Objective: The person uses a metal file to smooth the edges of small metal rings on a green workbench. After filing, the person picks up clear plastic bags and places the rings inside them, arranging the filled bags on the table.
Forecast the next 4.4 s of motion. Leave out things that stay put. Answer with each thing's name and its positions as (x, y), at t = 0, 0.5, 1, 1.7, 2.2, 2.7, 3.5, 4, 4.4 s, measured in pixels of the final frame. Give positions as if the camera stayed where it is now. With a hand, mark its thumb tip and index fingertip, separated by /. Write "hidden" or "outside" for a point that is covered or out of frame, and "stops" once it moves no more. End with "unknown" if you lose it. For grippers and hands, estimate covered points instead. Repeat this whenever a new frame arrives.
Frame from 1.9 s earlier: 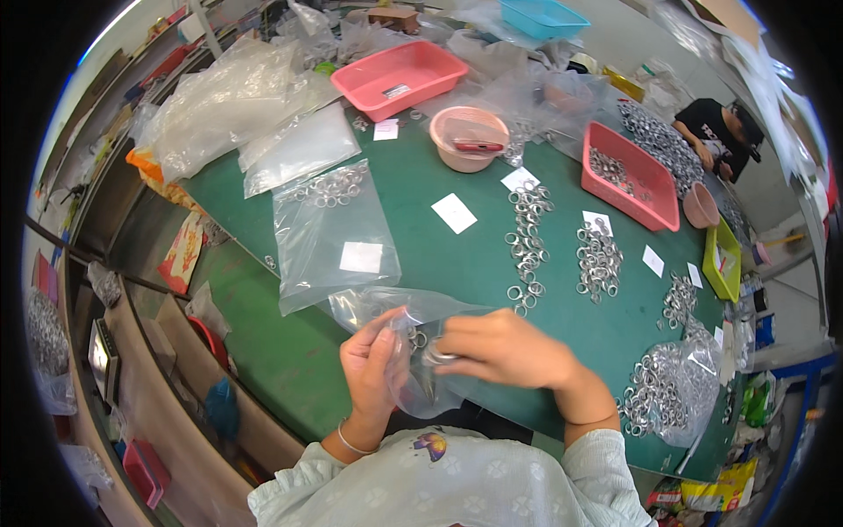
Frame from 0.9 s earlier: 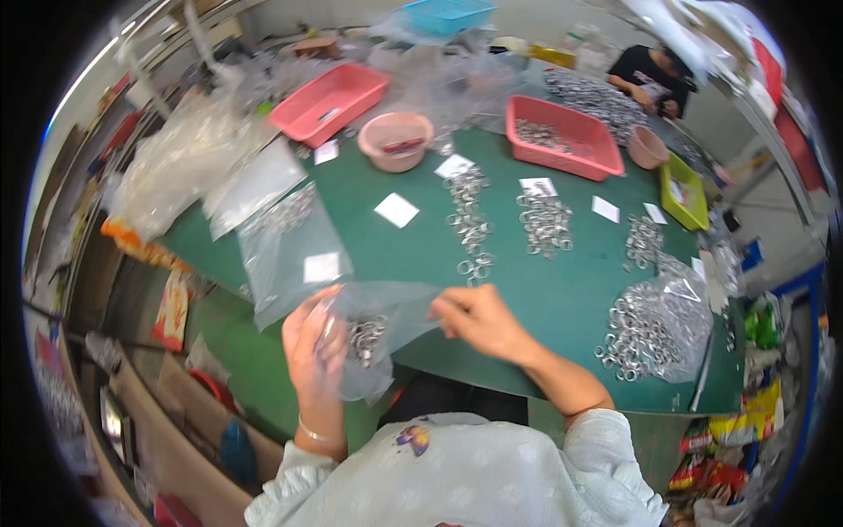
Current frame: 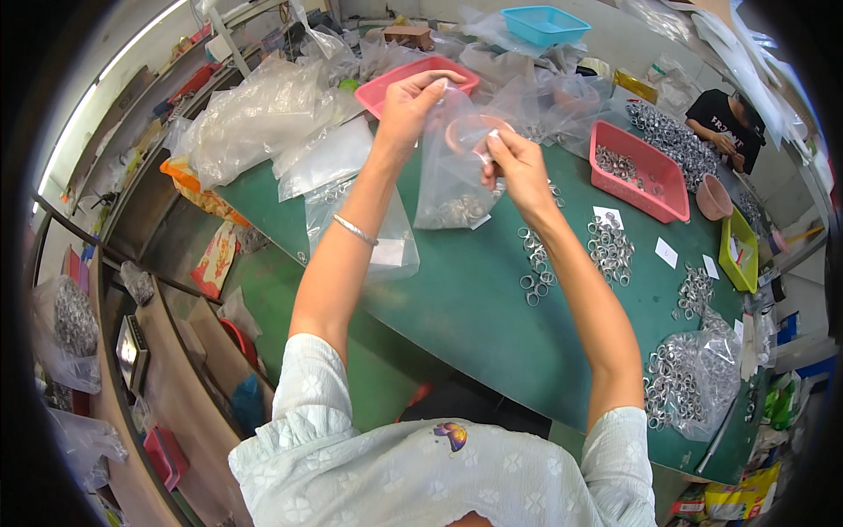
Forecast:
clear plastic bag: (458, 163) (450, 161) (455, 172) (464, 199) (470, 181) (451, 154) (437, 163) stops
handful of metal rings: (464, 208) (448, 194) (448, 191) (455, 196) (455, 189) (434, 176) (426, 172) stops
left hand: (450, 81)/(465, 77) (442, 104)/(452, 100) (404, 182)/(386, 151) (429, 292)/(415, 270) (429, 184)/(431, 180) (409, 122)/(418, 123) (375, 184)/(360, 161) (444, 337)/(446, 325) (425, 385)/(428, 379)
right hand: (490, 137)/(480, 156) (483, 142)/(476, 161) (502, 162)/(492, 171) (520, 217)/(515, 211) (535, 194)/(503, 208) (477, 153)/(450, 164) (469, 213)/(467, 207) (494, 340)/(494, 316) (548, 446)/(540, 446)

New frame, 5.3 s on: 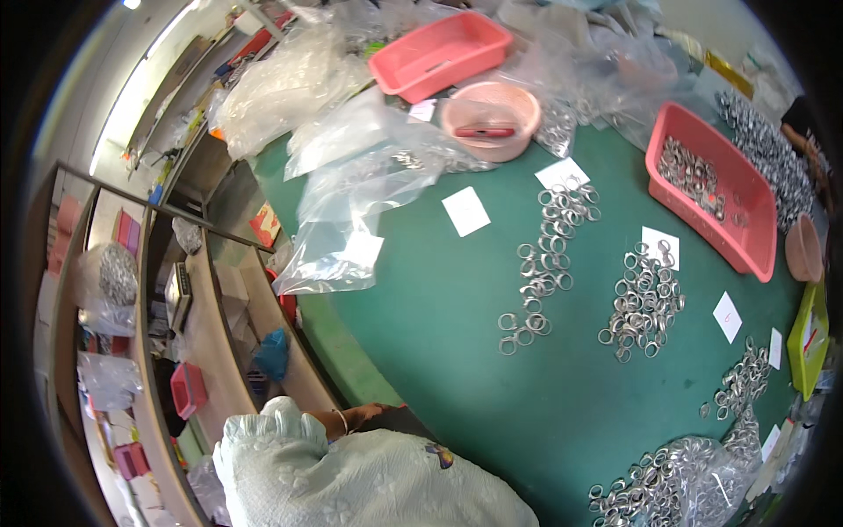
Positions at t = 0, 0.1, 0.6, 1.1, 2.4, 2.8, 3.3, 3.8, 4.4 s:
clear plastic bag: (340, 224) (340, 224) (338, 221) (336, 120) (329, 130) (320, 177) (321, 235) stops
left hand: (390, 422)/(397, 421) (392, 415)/(400, 416) (320, 254)/(287, 228) (293, 92)/(311, 98) (324, 158)/(318, 151) (337, 192)/(307, 191) (403, 305)/(394, 279) (465, 376)/(466, 343) (484, 373)/(491, 339)
right hand: (527, 462)/(520, 464) (519, 465)/(513, 465) (514, 460)/(529, 454) (496, 460)/(517, 446) (500, 441)/(518, 432) (481, 455)/(505, 439) (482, 496)/(486, 478) unknown

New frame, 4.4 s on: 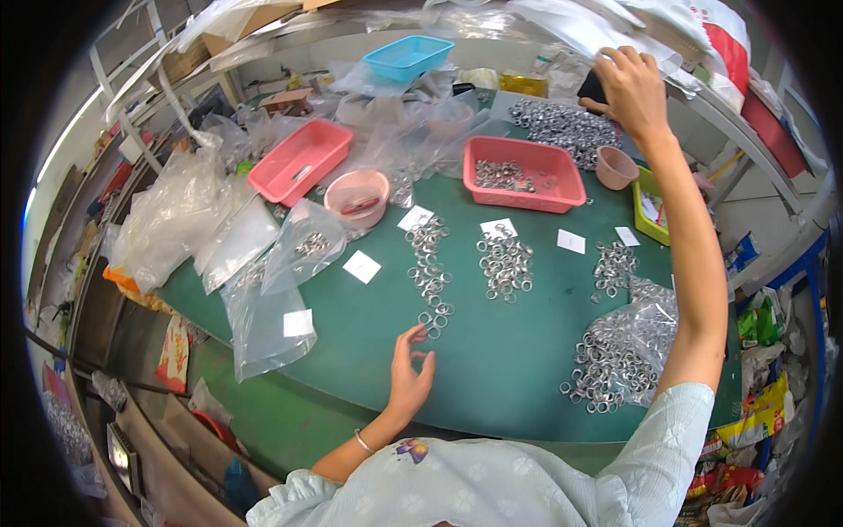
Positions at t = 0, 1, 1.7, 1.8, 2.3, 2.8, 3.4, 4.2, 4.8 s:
clear plastic bag: (586, 33) (643, 97) (456, 302) (438, 316) (434, 361) (397, 350) (347, 335) (359, 324) (369, 324)
handful of metal rings: (433, 308) (433, 308) (433, 308) (433, 308) (433, 308) (433, 308) (433, 308) (430, 295) (423, 341)
left hand: (431, 354)/(423, 327) (500, 152)/(528, 144) (368, 296)/(376, 299) (352, 304)/(360, 307) (414, 363)/(379, 324) (389, 379)/(397, 360) (331, 356)/(335, 335) (368, 338)/(372, 314) (392, 327)/(395, 309)

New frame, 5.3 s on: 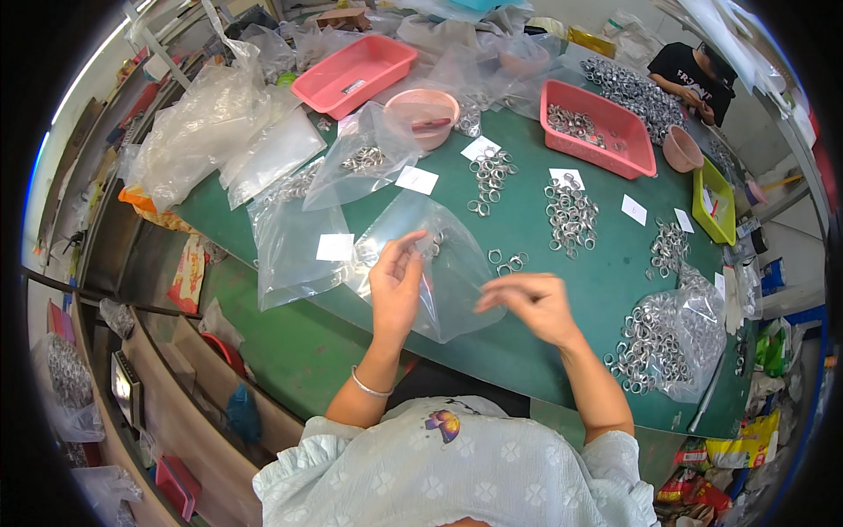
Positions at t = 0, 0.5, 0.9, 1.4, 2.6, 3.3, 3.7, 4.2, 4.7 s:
handful of metal rings: (491, 174) (491, 174) (491, 174) (491, 174) (484, 190) (475, 296) (458, 276) (440, 251) (440, 251)
few metal rings: hidden hidden hidden hidden (478, 163) (478, 163) (478, 163) (478, 163) (478, 185)
left hand: (419, 255)/(425, 236) (428, 258)/(436, 238) (440, 258)/(442, 236) (433, 258)/(438, 236) (436, 266)/(441, 245) (439, 254)/(441, 235) (446, 262)/(451, 245) (415, 243)/(421, 225) (426, 259)/(430, 240)
right hand: (504, 291)/(491, 277) (486, 263)/(498, 256) (494, 270)/(495, 264) (517, 171)/(516, 162) (475, 194)/(476, 185) (470, 265)/(457, 279) (456, 243)/(441, 249) (503, 225)/(504, 200) (464, 193)/(471, 182)

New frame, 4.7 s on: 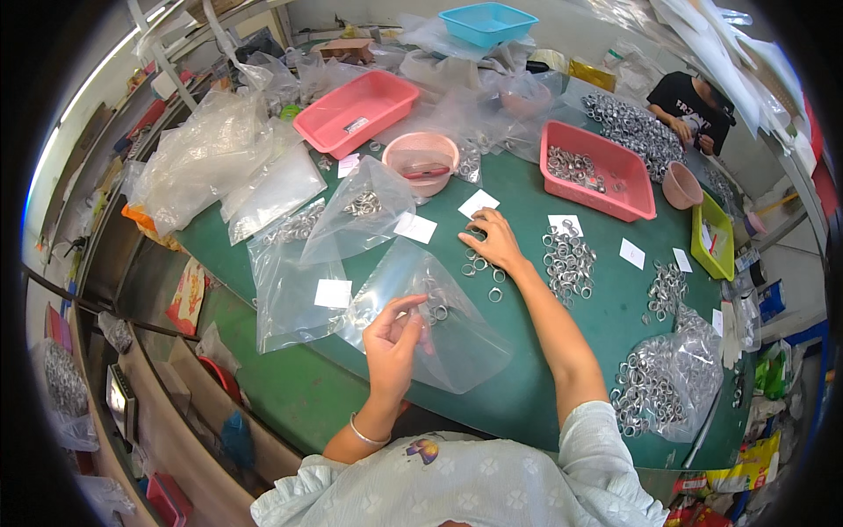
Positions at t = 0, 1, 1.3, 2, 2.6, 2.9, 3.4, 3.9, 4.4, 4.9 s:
clear plastic bag: (424, 319) (436, 320) (434, 322) (423, 316) (430, 323) (429, 325) (428, 327) (421, 323) (422, 305) (500, 203)
white paper label: (478, 204) (471, 235) stops
few metal rings: (476, 232) (474, 261) (493, 249) hidden hidden hidden hidden hidden hidden hidden
few metal rings: (482, 270) (482, 270) (482, 270) (482, 270) (490, 281) (485, 276) (506, 275) hidden hidden hidden
left hand: (420, 317)/(425, 298) (423, 318)/(427, 298) (430, 317)/(435, 298) (438, 319)/(445, 300) (435, 320)/(444, 303) (443, 320)/(451, 304) (445, 318)/(453, 301) (451, 320)/(457, 300) (429, 252)/(442, 218) (519, 90)/(532, 62)
right hand: (462, 239)/(470, 227) (469, 265)/(471, 259) (491, 242)/(486, 239) (438, 322)/(436, 303) (484, 283)/(496, 273) (486, 278)/(494, 271) (504, 267)/(503, 264) (446, 324)/(448, 303) (471, 328)/(469, 291) (529, 206)/(525, 221)

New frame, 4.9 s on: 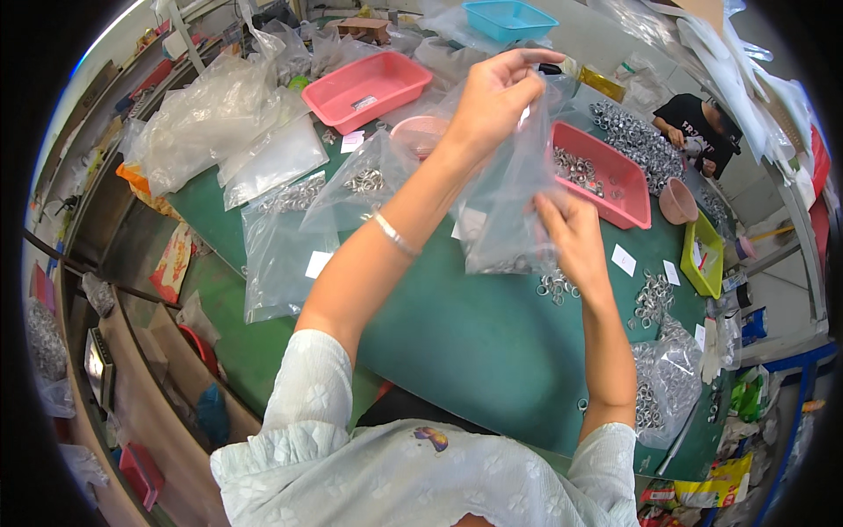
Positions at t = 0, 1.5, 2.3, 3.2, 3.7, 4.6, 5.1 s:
clear plastic bag: (287, 248) (287, 248) (287, 248) (287, 248) (264, 222) (261, 161) (265, 168)
clear plastic bag: (511, 191) (507, 172) stops
white paper label: hidden (415, 207) (397, 211) stops
white paper label: (468, 225) (480, 226) (494, 236) stops
left hand: (544, 87)/(560, 63) (428, 230)/(423, 209) (404, 227)/(391, 209) (342, 284)/(327, 263) (332, 264)/(316, 248) (236, 179)/(242, 188) (240, 191)/(242, 191)
right hand: (536, 200)/(530, 214) (463, 247)/(478, 227) (427, 245)/(422, 222) (381, 248)/(365, 227) (317, 193)/(323, 200) (298, 110)/(295, 119) (305, 238)/(300, 221)

